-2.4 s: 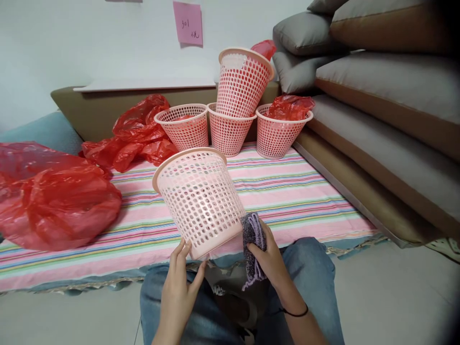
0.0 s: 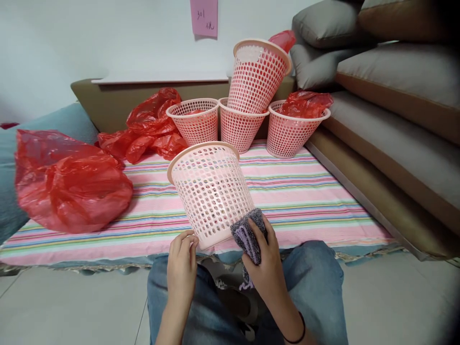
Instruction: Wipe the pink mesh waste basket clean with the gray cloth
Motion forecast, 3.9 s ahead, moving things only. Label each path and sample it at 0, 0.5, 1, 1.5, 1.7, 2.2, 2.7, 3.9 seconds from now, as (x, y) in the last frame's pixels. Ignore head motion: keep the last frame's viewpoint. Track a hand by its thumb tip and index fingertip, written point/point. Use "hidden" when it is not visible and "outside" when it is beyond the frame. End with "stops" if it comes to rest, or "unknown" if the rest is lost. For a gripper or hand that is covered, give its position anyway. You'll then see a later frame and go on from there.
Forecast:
left hand: (194, 242)/(199, 242) (194, 247)/(200, 247) (195, 251)/(201, 253) (194, 255)/(196, 245) (196, 260)/(199, 246) (198, 252)/(200, 249) (195, 249)/(201, 249) (190, 245)/(189, 248)

